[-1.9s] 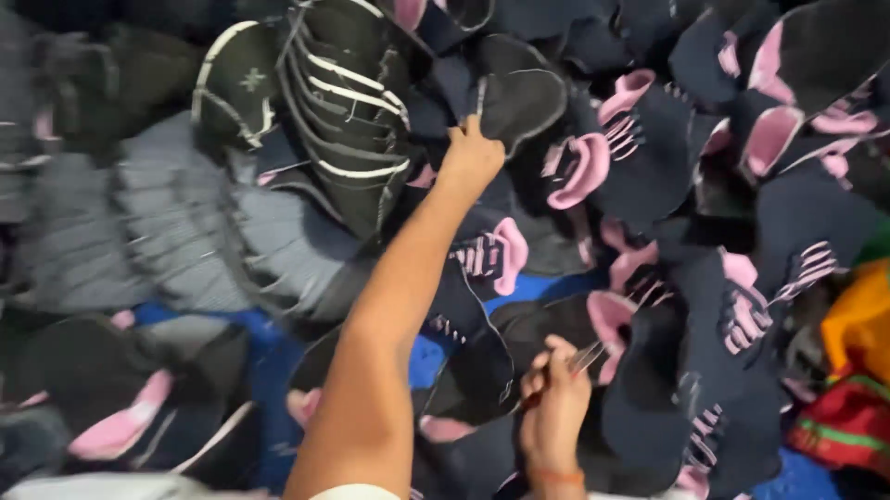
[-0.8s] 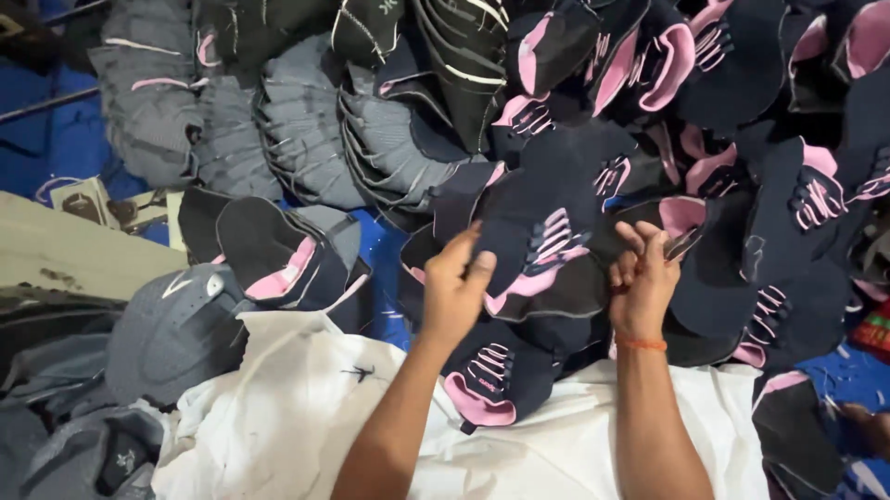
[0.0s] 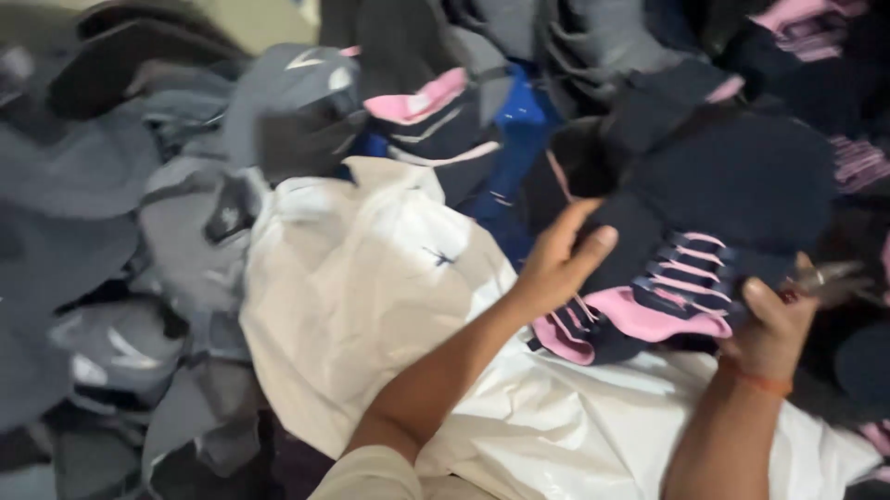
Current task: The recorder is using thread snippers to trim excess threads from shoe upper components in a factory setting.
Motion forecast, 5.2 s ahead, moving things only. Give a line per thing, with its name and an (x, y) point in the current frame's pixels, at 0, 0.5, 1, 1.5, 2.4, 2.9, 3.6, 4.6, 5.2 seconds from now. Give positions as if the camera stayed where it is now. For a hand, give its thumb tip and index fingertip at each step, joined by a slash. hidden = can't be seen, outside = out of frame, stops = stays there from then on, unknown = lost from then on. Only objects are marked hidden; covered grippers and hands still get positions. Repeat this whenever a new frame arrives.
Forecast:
metal thread snippers: (823, 282) (777, 281) (757, 298) (766, 303) (740, 296) (757, 297) (762, 291) (758, 301) (761, 305)
navy shoe upper with pink laces: (706, 229) (674, 245) (656, 253) (663, 254) (643, 249) (647, 256) (651, 252) (651, 258) (648, 267)
left hand: (603, 228)/(604, 207) (587, 243)/(587, 223) (580, 242)/(583, 235) (585, 245)/(588, 238) (641, 310)/(665, 295) (602, 301)/(604, 295) (607, 296)/(602, 279) (612, 295)/(610, 287) (598, 302)/(621, 292)
right hand: (735, 289)/(761, 265) (718, 293)/(735, 267) (700, 307)/(706, 260) (706, 308)/(710, 258) (680, 294)/(683, 258) (692, 292)/(698, 263) (700, 288)/(709, 250) (699, 297)/(709, 266) (699, 304)/(706, 279)

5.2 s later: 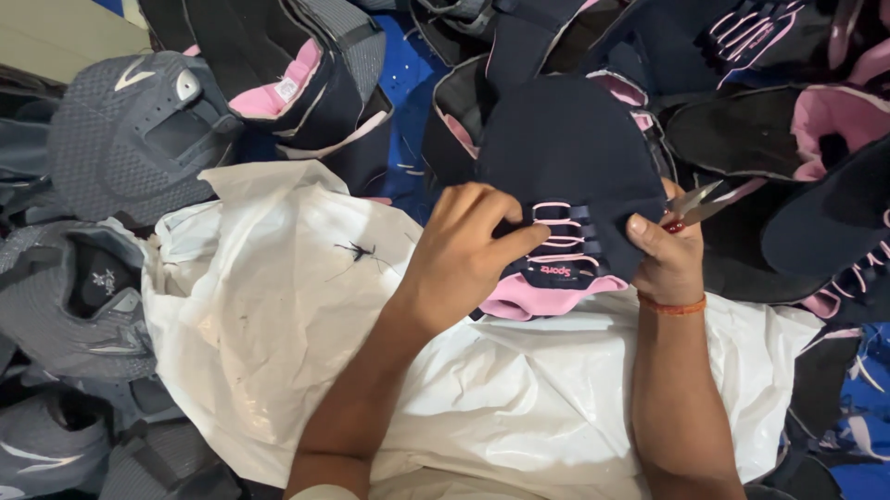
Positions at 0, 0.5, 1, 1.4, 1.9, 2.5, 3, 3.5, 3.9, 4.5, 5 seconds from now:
metal thread snippers: (694, 207) (708, 213) (695, 212) (680, 217) (669, 222) (676, 215) (684, 211) (702, 201) (702, 203) (683, 214) (688, 215)
navy shoe upper with pink laces: (570, 194) (577, 202) (570, 215) (565, 215) (557, 212) (554, 201) (556, 195) (573, 180) (572, 183) (556, 197) (561, 201)
left hand: (519, 252)/(541, 236) (507, 248)/(543, 240) (550, 234)/(545, 225) (541, 206)/(529, 203) (519, 222)/(512, 221) (529, 248)/(525, 242) (564, 276)/(556, 254) (525, 241)/(514, 220) (524, 244)/(484, 158) (517, 241)/(471, 150) (531, 250)/(483, 153)
right hand: (632, 220)/(636, 190) (648, 227)/(638, 191) (642, 233)/(650, 228) (630, 234)/(625, 207) (617, 238)/(633, 226) (621, 232)/(634, 226) (627, 224)/(632, 195) (645, 210)/(649, 158) (645, 214)/(643, 154) (626, 230)/(627, 199) (627, 228)/(631, 174)

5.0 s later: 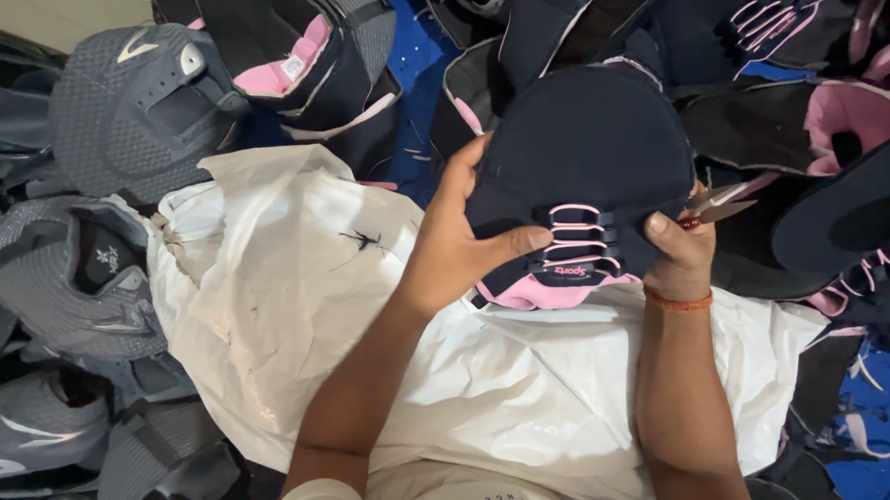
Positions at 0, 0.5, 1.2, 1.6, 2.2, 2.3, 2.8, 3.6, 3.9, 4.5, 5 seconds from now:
metal thread snippers: (713, 207) (708, 207) (697, 205) (712, 197) (674, 197) (649, 206) (672, 216) (701, 226) (704, 232) (695, 242) (709, 242)
navy shoe upper with pink laces: (581, 187) (580, 196) (578, 195) (581, 192) (571, 196) (578, 208) (564, 193) (591, 186) (611, 184) (603, 187) (614, 184)
left hand: (549, 238)/(502, 135) (552, 224)/(548, 172) (560, 227)/(542, 149) (537, 233)/(518, 145) (526, 227)/(545, 194) (546, 249)/(549, 240) (513, 180)/(510, 170) (482, 173)/(479, 167) (535, 243)/(535, 223) (516, 224)/(507, 230) (527, 232)/(524, 220)
right hand: (647, 218)/(654, 161) (647, 222)/(644, 182) (645, 218)/(656, 211) (657, 209)/(647, 178) (633, 210)/(631, 176) (618, 211)/(612, 180) (609, 253)/(599, 178) (613, 262)/(627, 175) (617, 256)/(629, 179) (598, 270)/(603, 196) (609, 271)/(620, 197)

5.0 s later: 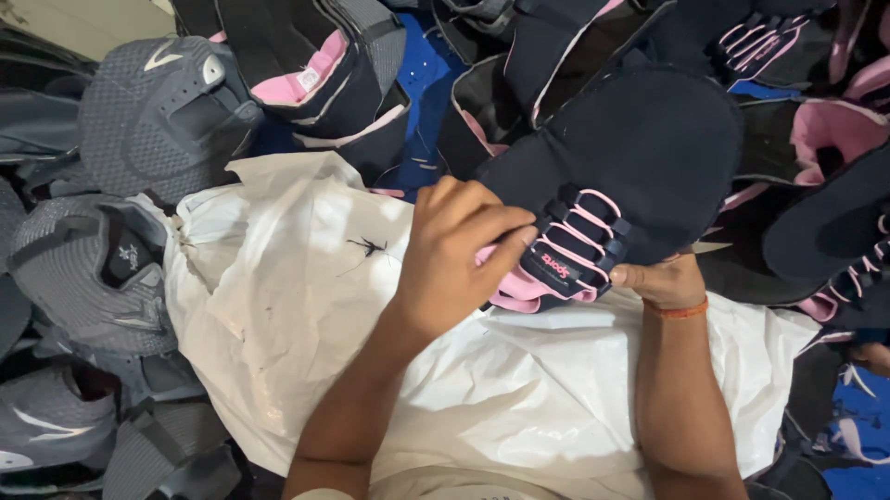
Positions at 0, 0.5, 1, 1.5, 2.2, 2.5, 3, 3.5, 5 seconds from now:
metal thread snippers: (704, 249) (690, 253) (687, 251) (686, 250) (654, 257) (665, 257) (666, 230) (667, 206) (678, 166)
navy shoe upper with pink laces: (612, 192) (595, 198) (589, 193) (588, 195) (573, 201) (583, 204) (580, 214) (566, 207) (585, 174)
left hand: (530, 234)/(527, 222) (544, 241)/(535, 234) (522, 235)/(519, 218) (532, 245)/(533, 235) (514, 211)/(503, 217) (544, 235)/(547, 219) (556, 219)/(554, 206) (515, 247)/(525, 199) (513, 248)/(547, 209)
right hand: (608, 278)/(617, 206) (598, 280)/(604, 224) (597, 278)/(603, 225) (597, 278)/(601, 228) (582, 282)/(583, 223) (589, 286)/(590, 213) (590, 286)/(605, 201) (612, 244)/(603, 182) (646, 180)/(616, 148)

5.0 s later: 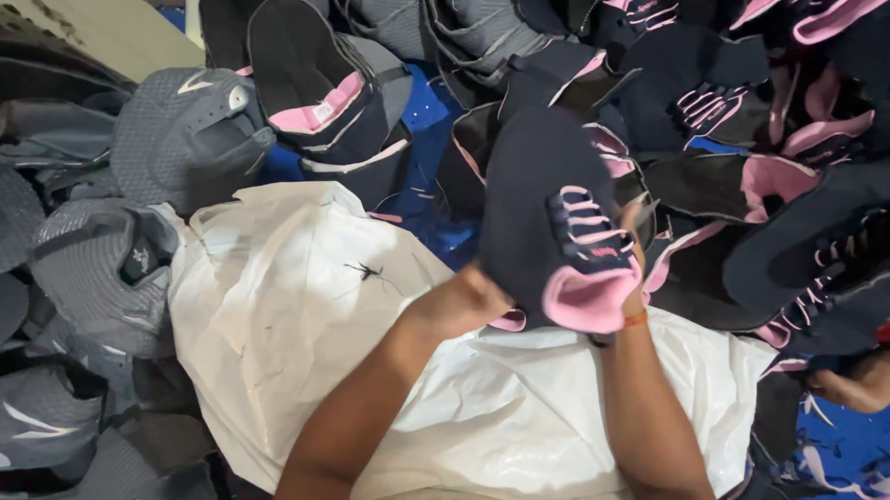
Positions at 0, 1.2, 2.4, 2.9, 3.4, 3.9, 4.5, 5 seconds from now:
metal thread snippers: (634, 219) (618, 235) (611, 233) (611, 239) (660, 244) hidden hidden hidden
navy shoe upper with pink laces: (559, 222) (502, 185) (494, 188) hidden hidden hidden hidden hidden
navy shoe upper with pink laces: (556, 81) (556, 81) (556, 81) (556, 81) (568, 125) (575, 218) (528, 213) (484, 219)
left hand: (500, 279)/(528, 250) (450, 282)/(470, 220) (496, 227)/(478, 231) (574, 251)/(568, 224) (577, 182)/(571, 142) (507, 182)/(488, 179) (478, 189)/(487, 192) (443, 185)/(445, 180)
right hand: (610, 230)/(583, 205) (582, 255)/(582, 223) (595, 242)/(569, 222) (597, 231)/(573, 221) (654, 235)/(625, 219) (615, 228)/(589, 207) (622, 261)/(582, 223) (610, 258)/(548, 223)

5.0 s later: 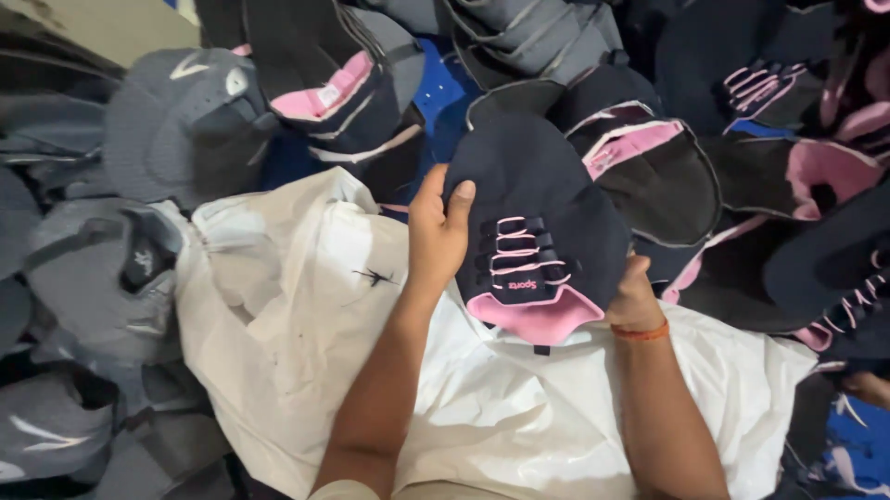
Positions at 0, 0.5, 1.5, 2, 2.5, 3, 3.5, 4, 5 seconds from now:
metal thread snippers: hidden (637, 257) (646, 255) (658, 254) (657, 257) (642, 251) (647, 268) (640, 260) (651, 266)
navy shoe upper with pink laces: (528, 229) (530, 254) (563, 254) (564, 251) (591, 259) (557, 258) (565, 276) (555, 274) (570, 268)
left hand: (467, 177)/(468, 170) (493, 189)/(486, 179) (517, 267)/(528, 267) (511, 244)/(515, 232) (525, 264)/(544, 255) (531, 254)/(495, 181) (527, 274)/(540, 254) (514, 271)/(529, 237) (531, 276)/(545, 267)
right hand: (645, 258)/(574, 215) (586, 276)/(574, 228) (592, 258)/(588, 238) (607, 259)/(608, 219) (607, 260)/(615, 214) (585, 266)/(590, 220) (603, 271)/(597, 220) (598, 262)/(593, 212) (598, 267)/(594, 223)

